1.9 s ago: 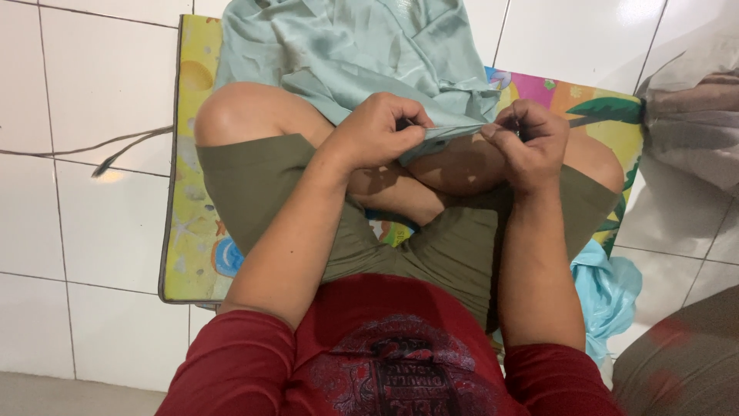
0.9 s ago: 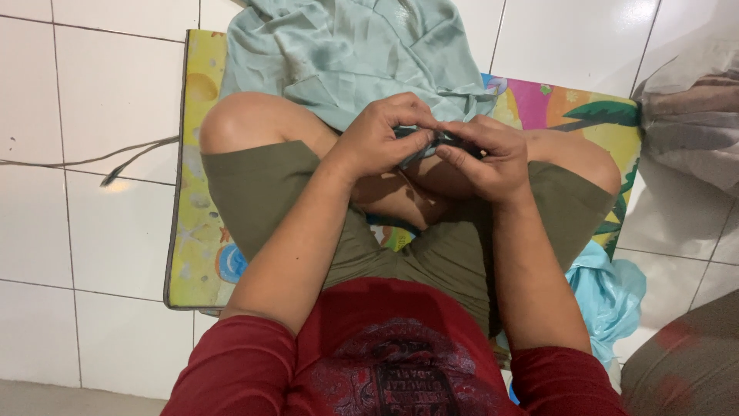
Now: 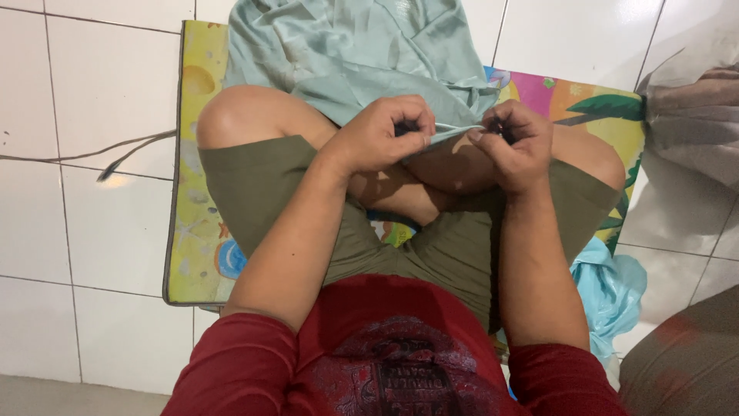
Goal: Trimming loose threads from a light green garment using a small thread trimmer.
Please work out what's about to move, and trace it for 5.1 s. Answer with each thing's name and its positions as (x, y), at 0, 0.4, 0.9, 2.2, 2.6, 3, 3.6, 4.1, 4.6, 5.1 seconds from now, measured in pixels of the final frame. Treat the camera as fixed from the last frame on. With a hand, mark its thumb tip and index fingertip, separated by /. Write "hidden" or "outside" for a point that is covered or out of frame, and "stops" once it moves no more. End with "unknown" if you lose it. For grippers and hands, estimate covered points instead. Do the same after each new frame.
small black thread trimmer: (503, 131) (518, 116) (489, 133) (473, 144) (496, 142) (518, 138) (544, 124) (486, 138) (466, 140) (489, 132)
left hand: (428, 140)/(424, 142) (423, 134)/(412, 128) (416, 123)/(406, 114) (436, 137)/(431, 129) (433, 154)/(411, 160) (435, 150)/(419, 160) (422, 117)/(417, 118) (425, 121)/(425, 118) (436, 131)/(441, 128) (431, 137)/(436, 127)
right hand: (472, 133)/(485, 130) (493, 119)/(507, 121) (466, 140)/(473, 107) (440, 138)/(445, 127) (461, 141)/(467, 137) (481, 134)/(490, 131) (507, 135)/(517, 127) (461, 137)/(461, 115) (444, 140)/(452, 121) (461, 132)/(464, 128)

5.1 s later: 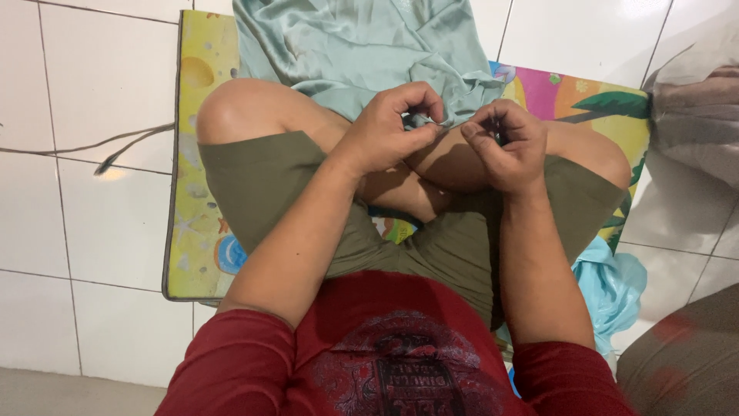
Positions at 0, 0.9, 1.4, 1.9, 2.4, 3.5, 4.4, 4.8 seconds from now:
light green satin garment: (367, 53) (371, 48) (371, 51) (373, 56) (377, 58) (389, 74) stops
small black thread trimmer: (494, 129) (526, 121) (541, 121) (543, 123) (523, 127) (493, 199) (485, 194) (485, 197)
left hand: (435, 135)/(440, 124) (418, 115)/(415, 103) (424, 115)/(433, 99) (444, 114)/(457, 115) (436, 115)/(453, 123) (442, 171)/(469, 176) (443, 179)/(469, 187) (441, 177)/(472, 182)
right hand: (465, 129)/(469, 125) (497, 127)/(507, 121) (508, 130)/(518, 122) (506, 127)/(515, 128) (497, 128)/(504, 106) (480, 200)/(499, 181) (477, 194)/(493, 180) (474, 199)/(495, 180)

